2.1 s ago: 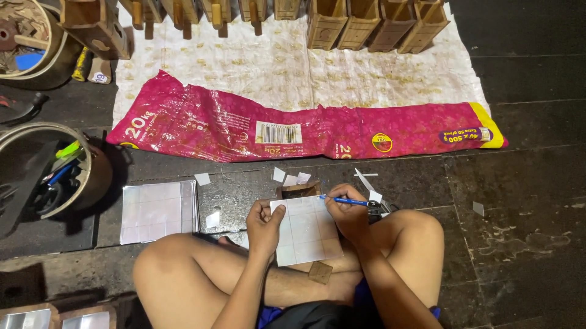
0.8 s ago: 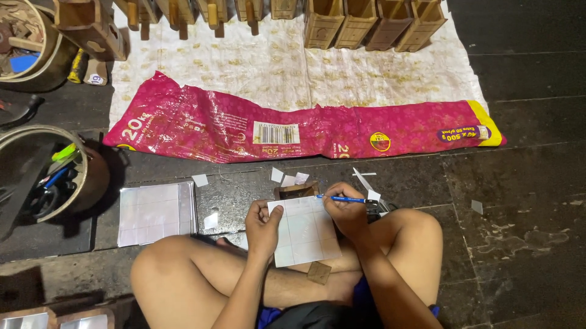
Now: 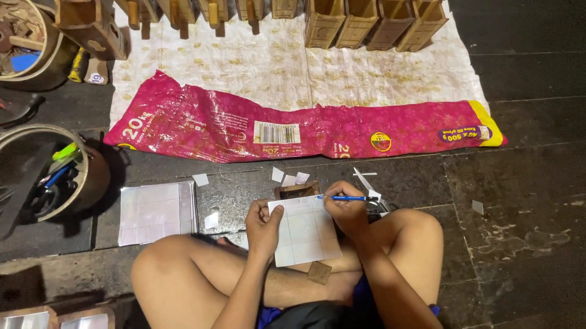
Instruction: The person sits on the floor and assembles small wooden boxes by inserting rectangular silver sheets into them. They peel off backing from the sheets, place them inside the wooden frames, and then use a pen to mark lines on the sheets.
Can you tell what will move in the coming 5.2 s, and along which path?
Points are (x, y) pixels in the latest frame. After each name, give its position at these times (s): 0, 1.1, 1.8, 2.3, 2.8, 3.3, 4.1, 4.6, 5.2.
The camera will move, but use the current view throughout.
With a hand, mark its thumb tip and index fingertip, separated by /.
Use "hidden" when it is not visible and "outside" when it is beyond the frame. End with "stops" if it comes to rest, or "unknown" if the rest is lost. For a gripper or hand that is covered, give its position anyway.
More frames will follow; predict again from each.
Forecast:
blue pen: (348, 198) (357, 189) (312, 203) (310, 202) (310, 201) (311, 202) (310, 201) (308, 198) (340, 208)
right hand: (327, 196)/(328, 193) (334, 180)/(338, 180) (292, 204)/(294, 203) (292, 204)/(290, 202) (293, 204)/(290, 201) (292, 205)/(290, 202) (291, 205)/(288, 202) (291, 204)/(288, 201) (313, 195)/(311, 195)

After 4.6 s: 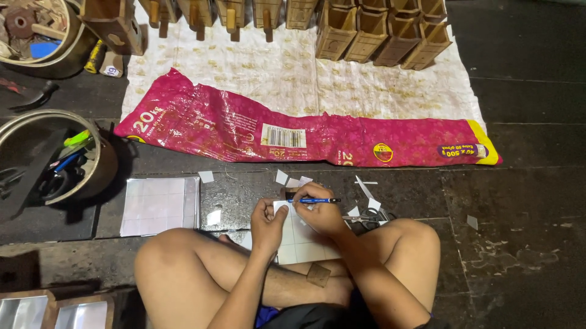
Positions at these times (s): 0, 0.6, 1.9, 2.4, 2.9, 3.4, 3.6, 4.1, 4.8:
silver sheet with marked lines: (301, 236) (305, 233) (303, 186) stops
blue pen: (314, 200) (346, 211) (354, 215) stops
right hand: (298, 205)/(295, 201) (321, 197)/(319, 197) (324, 205)/(327, 202) stops

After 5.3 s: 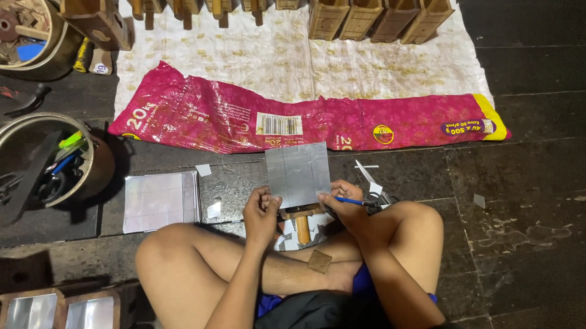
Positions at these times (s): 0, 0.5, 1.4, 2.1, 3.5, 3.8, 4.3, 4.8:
blue pen: (352, 201) (350, 200) (367, 206) (352, 208) stops
right hand: (321, 194)/(325, 190) (319, 195)/(324, 191) (350, 188)/(348, 185) (326, 205)/(330, 203) stops

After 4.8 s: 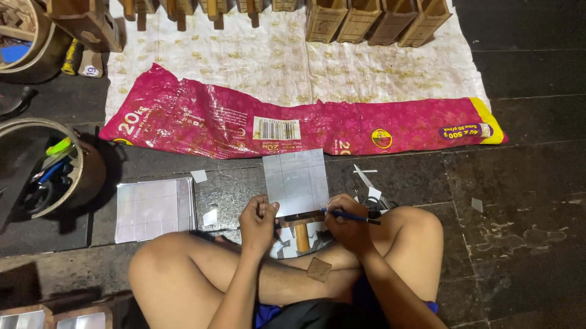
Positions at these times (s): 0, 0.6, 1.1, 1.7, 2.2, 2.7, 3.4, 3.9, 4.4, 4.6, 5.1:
blue pen: (351, 217) (351, 216) (350, 214) (341, 208) (309, 216) (308, 217) (309, 217) (320, 213) (350, 200) stops
right hand: (326, 213)/(328, 214) (326, 213)/(328, 213) (326, 213)/(328, 213) (317, 204)/(322, 206) (287, 219)/(290, 220) (290, 216)/(291, 221) (291, 215)/(291, 220) (295, 211)/(299, 215) (326, 201)/(330, 189) (320, 201)/(321, 197) (317, 204)/(320, 201)

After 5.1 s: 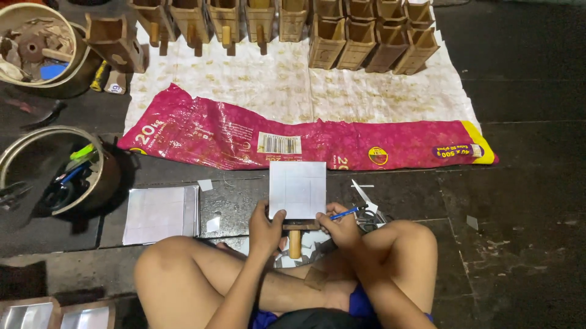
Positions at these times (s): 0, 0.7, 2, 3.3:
silver sheet with marked lines: (298, 190) (315, 227) (298, 260) (306, 260)
blue pen: (344, 214) (368, 201) (351, 222) (346, 232)
wooden box with handle: (297, 225) (282, 225) (296, 220) (296, 220)
left hand: (284, 211)/(273, 201) (296, 206)/(305, 192) (274, 233)/(272, 227) (276, 234)/(277, 230)
right hand: (317, 214)/(319, 212) (342, 200)/(340, 197) (320, 229)/(317, 223) (322, 230)/(324, 228)

